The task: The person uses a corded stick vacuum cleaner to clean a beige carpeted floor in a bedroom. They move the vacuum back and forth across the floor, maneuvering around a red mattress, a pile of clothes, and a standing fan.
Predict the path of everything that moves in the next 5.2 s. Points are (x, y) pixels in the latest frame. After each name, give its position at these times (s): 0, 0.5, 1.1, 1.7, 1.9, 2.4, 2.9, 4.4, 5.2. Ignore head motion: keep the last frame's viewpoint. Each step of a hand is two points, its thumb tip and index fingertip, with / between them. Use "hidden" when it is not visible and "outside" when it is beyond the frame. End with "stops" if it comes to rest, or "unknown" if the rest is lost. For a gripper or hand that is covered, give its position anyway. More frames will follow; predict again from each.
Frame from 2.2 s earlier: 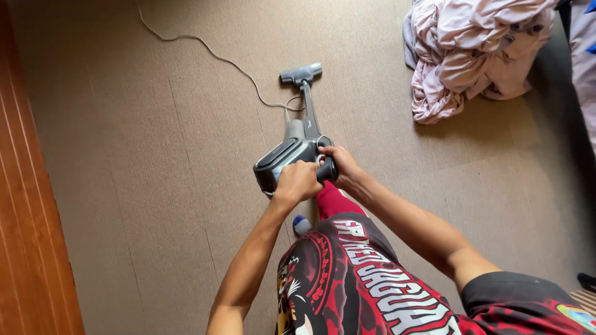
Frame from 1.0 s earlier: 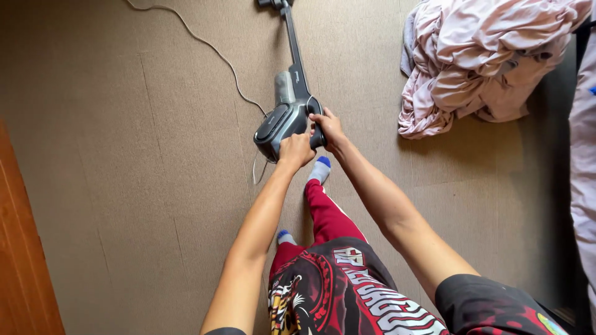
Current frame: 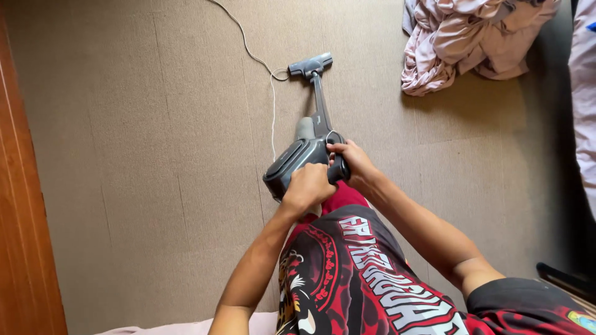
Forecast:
gray corded stick vacuum cleaner: (307, 145) (310, 79) (281, 142) (249, 219) (248, 202) (226, 107) (218, 112) (218, 146) (222, 301)
left hand: (329, 186)/(322, 182) (328, 115)/(326, 116) (291, 182)/(291, 181) (258, 264)/(260, 258) (257, 247)/(261, 242) (233, 147)/(239, 145) (226, 151)/(230, 147) (225, 187)/(228, 184) outside
right hand: (329, 144)/(341, 139) (327, 86)/(332, 82) (295, 154)/(310, 140) (267, 222)/(278, 209) (267, 205)/(279, 192) (240, 115)/(261, 105) (231, 122)/(251, 110) (230, 156)/(253, 146) (247, 301)/(274, 282)

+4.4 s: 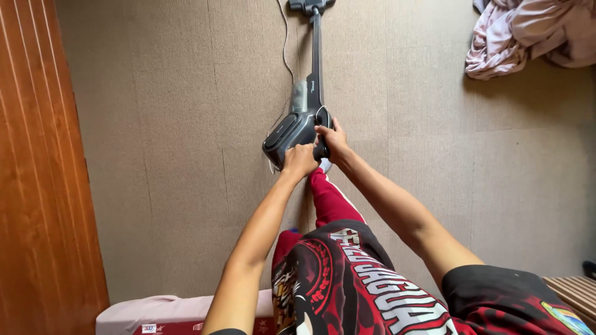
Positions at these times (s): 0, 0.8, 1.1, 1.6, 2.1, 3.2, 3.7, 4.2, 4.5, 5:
gray corded stick vacuum cleaner: (304, 114) (319, 275) (335, 274) (355, 273) (343, 307) (342, 200) (368, 316) (381, 257) (391, 197) (417, 224)
left hand: (312, 158)/(311, 155) outside/(329, 326) outside/(344, 329) outside/(371, 322) outside (357, 243)/(354, 238) outside (401, 311)/(393, 302) (410, 242)/(404, 236) (438, 275)/(431, 269)
right hand: (315, 126)/(333, 118) (342, 276)/(360, 260) (352, 280)/(369, 260) (374, 281)/(382, 257) (361, 310)/(369, 288) (358, 204)/(367, 191) (388, 317)/(393, 314) (401, 265)/(408, 252) (410, 204)/(415, 192) (435, 232)/(437, 219)

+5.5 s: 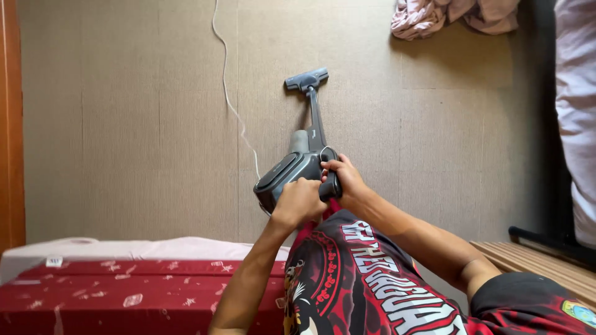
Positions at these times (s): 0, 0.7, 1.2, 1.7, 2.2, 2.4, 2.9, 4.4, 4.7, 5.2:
gray corded stick vacuum cleaner: (304, 154) (341, 75) (372, 111) (434, 158) (422, 119) (412, 92) (474, 94) (466, 150) (484, 157) (471, 144)
left hand: (323, 201)/(316, 198) (373, 103)/(365, 107) (408, 141)/(400, 143) (492, 182)/(481, 186) (482, 138)/(467, 145) (465, 106)/(448, 115) (526, 112)/(505, 119) (528, 152)/(510, 158) (562, 161)/(540, 166) (549, 138)/(523, 149)
right hand: (322, 161)/(339, 153) (353, 76)/(354, 62) (381, 117)/(381, 99) (434, 151)/(430, 131) (431, 121)/(424, 103) (421, 93)/(414, 81) (475, 93)/(470, 83) (471, 145)/(446, 126) (485, 145)/(464, 129) (479, 132)/(457, 116)

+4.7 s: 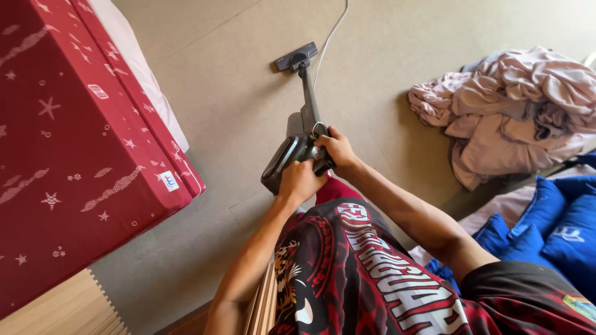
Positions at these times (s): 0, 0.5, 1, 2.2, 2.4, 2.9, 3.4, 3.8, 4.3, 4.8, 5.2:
gray corded stick vacuum cleaner: (302, 136) (305, 116) (306, 35) (374, 77) (359, 42) (339, 20) (386, 82) (395, 83) (320, 32) (326, 69) (350, 86)
left hand: (325, 177)/(315, 174) (336, 153)/(322, 153) (336, 63)/(326, 67) (421, 103)/(405, 109) (398, 68)/(388, 75) (375, 47)/(364, 53) (441, 104)/(420, 112) (456, 100)/(435, 114) (357, 50)/(351, 58) (369, 97)/(354, 100) (394, 111)/(380, 117)
right hand: (318, 139)/(326, 124) (322, 121)/(332, 109) (325, 38)/(330, 31) (398, 80)/(399, 70) (383, 47)/(383, 41) (360, 21)/(359, 12) (408, 82)/(404, 71) (416, 81)/(410, 69) (339, 32)/(340, 21) (347, 69)/(349, 58) (372, 83)/(376, 74)

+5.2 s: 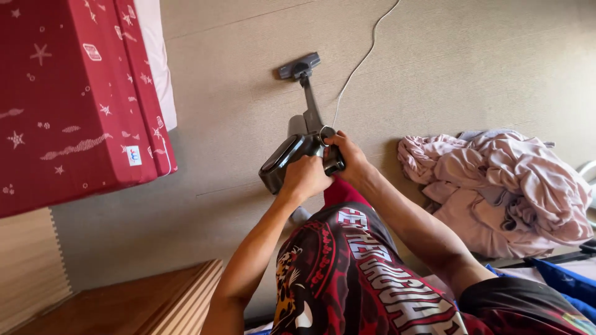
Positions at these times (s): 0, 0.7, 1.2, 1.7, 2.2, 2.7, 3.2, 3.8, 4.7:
gray corded stick vacuum cleaner: (304, 137) (318, 56) outside outside outside outside outside outside outside
left hand: (329, 177)/(318, 176) (351, 81)/(336, 85) (365, 13)/(351, 23) outside outside outside outside outside outside
right hand: (328, 139)/(342, 130) (337, 54)/(339, 53) outside outside outside outside outside outside outside

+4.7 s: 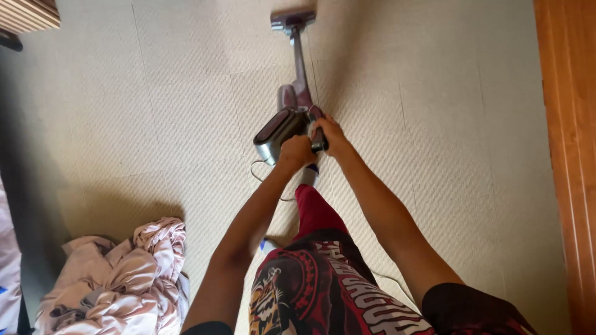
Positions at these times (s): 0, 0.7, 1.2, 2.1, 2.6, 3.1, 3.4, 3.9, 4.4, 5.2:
gray corded stick vacuum cleaner: (293, 111) (272, 216) (273, 114) (248, 206) (219, 143) (197, 59) (188, 70) (161, 124) (158, 63) (186, 148)
left hand: (313, 158)/(305, 153) (295, 265)/(283, 268) (301, 158)/(291, 158) (270, 258)/(260, 253) (238, 187)/(234, 183) (219, 108)/(215, 107) (202, 116)/(198, 114) (164, 175)/(171, 148) (175, 97)/(177, 74) (187, 199)/(195, 185)
right hand: (315, 124)/(316, 117) (296, 218)/(301, 215) (291, 122)/(295, 115) (262, 210)/(280, 193) (232, 149)/(248, 134) (214, 71)/(220, 65) (206, 80)/(222, 75) (189, 132)/(200, 134) (187, 65)/(197, 71) (211, 159)/(225, 147)

